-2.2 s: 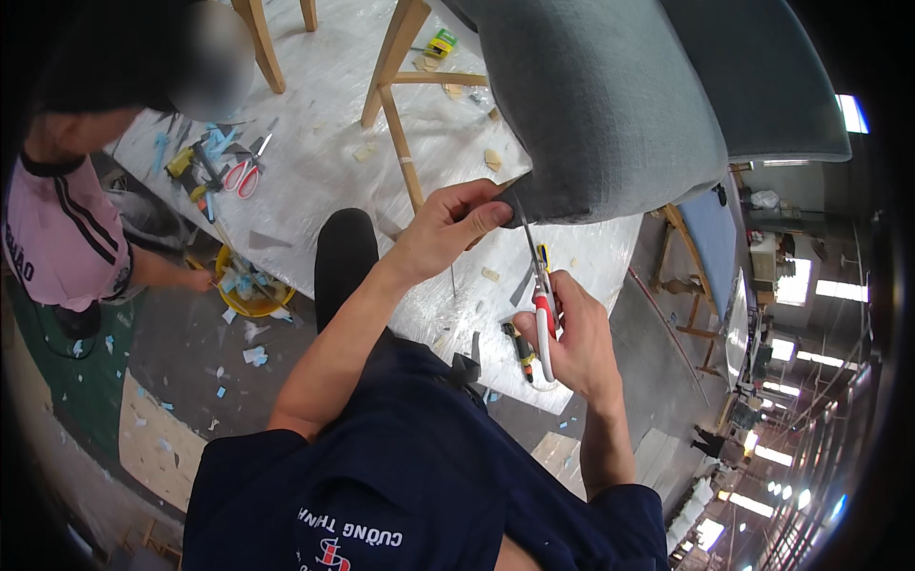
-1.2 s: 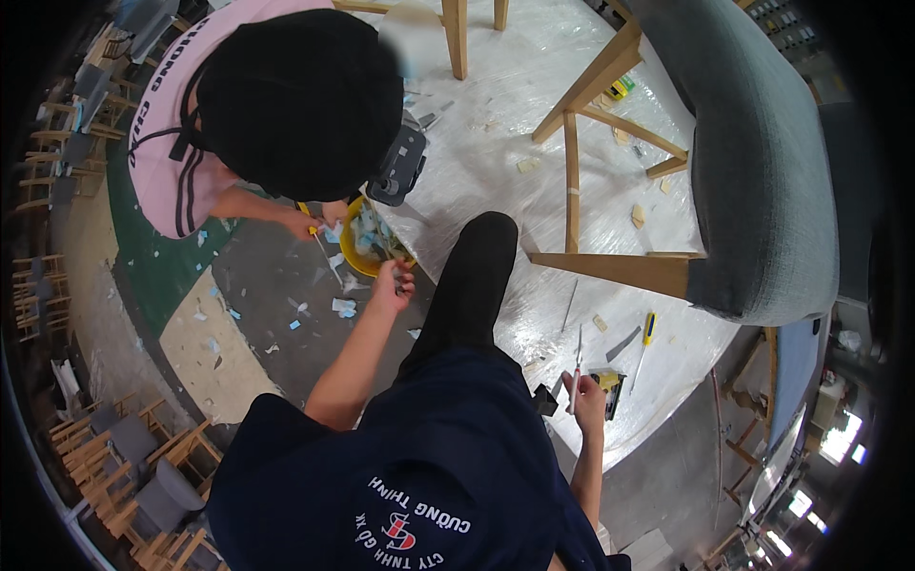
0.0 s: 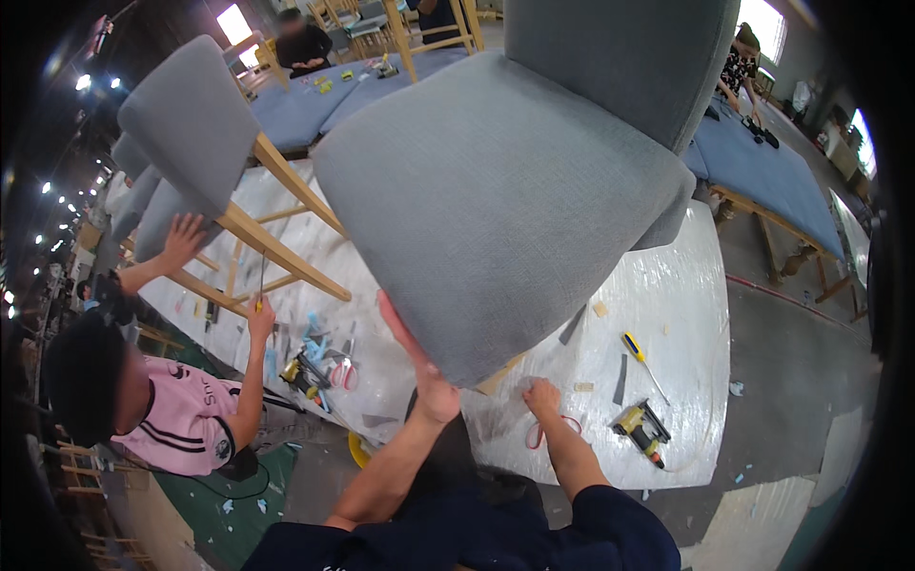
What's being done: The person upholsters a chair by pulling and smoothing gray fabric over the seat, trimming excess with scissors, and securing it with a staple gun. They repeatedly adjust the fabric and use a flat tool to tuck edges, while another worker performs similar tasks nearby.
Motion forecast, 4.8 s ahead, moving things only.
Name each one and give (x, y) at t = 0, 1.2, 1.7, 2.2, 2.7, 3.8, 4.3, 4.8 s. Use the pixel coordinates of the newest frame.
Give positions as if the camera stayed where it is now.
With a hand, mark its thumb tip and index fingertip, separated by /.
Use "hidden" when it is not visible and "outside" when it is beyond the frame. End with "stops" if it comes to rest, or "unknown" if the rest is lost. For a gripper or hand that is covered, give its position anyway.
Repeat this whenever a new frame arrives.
gray upholstered wooden chair: (493, 207) (493, 94) (474, 95) (426, 154) (416, 155) (437, 159) (430, 155) (425, 157)
flat metal tucking tool: hidden (519, 211) (506, 165) (484, 262) (470, 267) (467, 255) (452, 247) (451, 267)
left hand: (449, 356)/(385, 294) (446, 130)/(418, 91) (432, 132)/(385, 100) (399, 249)/(316, 209) (418, 236)/(335, 211) (439, 250)/(330, 231) (423, 260)/(330, 232) (413, 271)/(338, 223)
right hand: (531, 386)/(535, 383) (526, 169)/(535, 158) (504, 160)/(498, 146) (497, 273)/(491, 271) (476, 279)/(482, 274) (483, 249)/(489, 243) (450, 244)/(442, 228) (473, 262)/(456, 236)

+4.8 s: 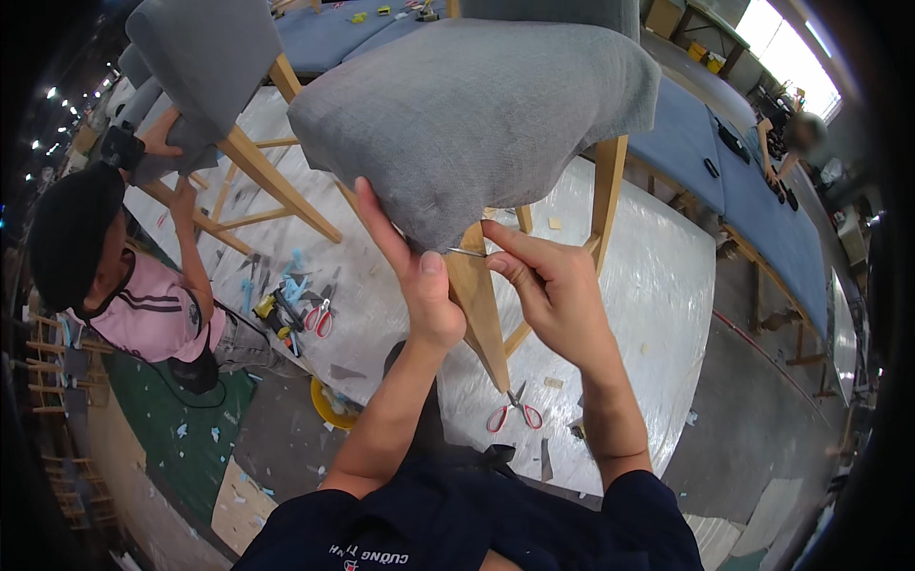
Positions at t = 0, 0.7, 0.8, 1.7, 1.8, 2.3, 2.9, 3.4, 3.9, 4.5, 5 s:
gray upholstered wooden chair: (469, 126) (457, 123) (462, 119) (527, 180) (527, 185) (502, 190) (514, 180) (514, 180) (533, 203) (552, 191) (557, 171)
flat metal tucking tool: (469, 253) (476, 223) (477, 223) (535, 302) (520, 315) (520, 299) (494, 282) hidden hidden hidden hidden
left hand: (435, 259)/(357, 179) (438, 244)/(360, 181) (448, 239)/(355, 174) (500, 276)/(392, 230) (498, 287)/(420, 234) (484, 305)/(444, 268) (471, 300)/(428, 243) (483, 301)/(469, 258) (465, 428)/(475, 376) (356, 191)/(366, 180) (282, 262)/(277, 229)
right hand: (498, 258)/(486, 225) (478, 229)/(479, 205) (479, 232)/(478, 209) (529, 317)/(523, 312) (528, 314)/(525, 310) (518, 307)/(530, 297) (505, 288)/(489, 293) (520, 283)/(506, 297) (482, 401)/(520, 362) (526, 391)/(553, 373) (606, 369)/(597, 348)

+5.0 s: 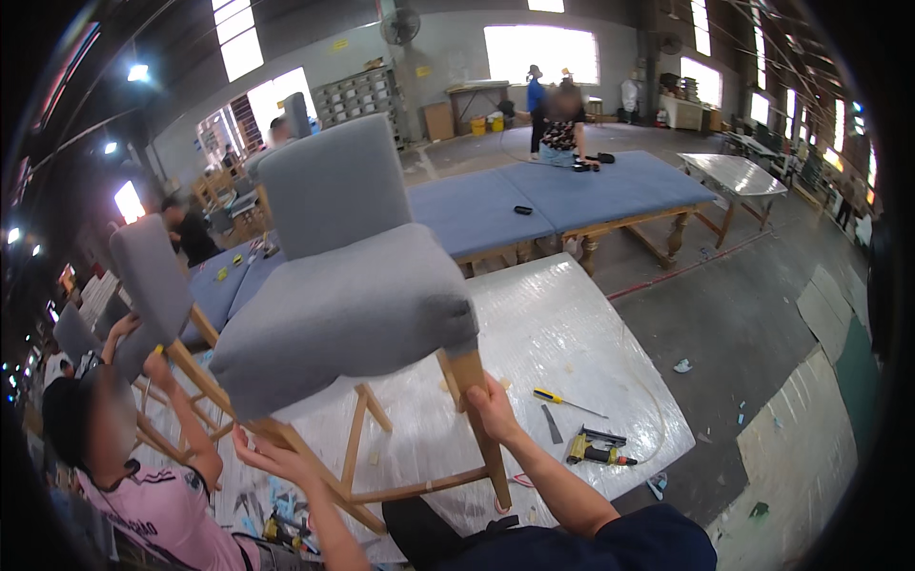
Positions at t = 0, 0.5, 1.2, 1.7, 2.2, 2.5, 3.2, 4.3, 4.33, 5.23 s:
gray upholstered wooden chair: (350, 314) (349, 320) (360, 314) (362, 315) (365, 308) (361, 305) (351, 315) (358, 320) (358, 319) (361, 332)
flat metal tucking tool: hidden (500, 351) (485, 330) (496, 305) (478, 296) (475, 330) (473, 346) (479, 344) stops
left hand: (248, 442)/(237, 429) (439, 325)/(468, 320) (411, 348)/(409, 333) (455, 327)/(451, 309) (443, 303)/(427, 300) (413, 325)/(445, 321) (440, 342)/(444, 332) (449, 347)/(441, 333) (450, 347)/(441, 332) (449, 344)/(448, 329)
right hand: (465, 388)/(460, 385) (512, 366)/(503, 360) (462, 332)/(470, 319) (477, 309)/(462, 311) (475, 302)/(465, 313) (485, 340)/(483, 336) (474, 349)/(478, 347) (482, 352)/(480, 330) stops

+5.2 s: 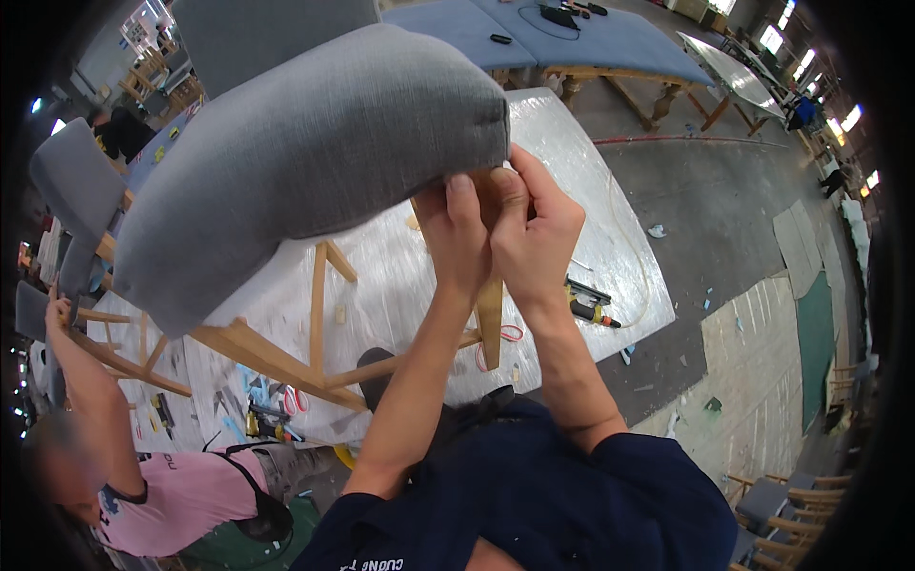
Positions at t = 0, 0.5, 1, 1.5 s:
gray upholstered wooden chair: (315, 164) (317, 157) (323, 127) (426, 102)
flat metal tucking tool: (508, 167) (507, 196) (476, 187) (473, 221)
left hand: (454, 174)/(445, 153) (464, 182)/(455, 171) (450, 151)/(472, 88) (450, 196)/(491, 170)
right hand: (504, 179)/(505, 151) (507, 208)/(507, 179) (469, 228)/(475, 197) (484, 241)/(458, 235)

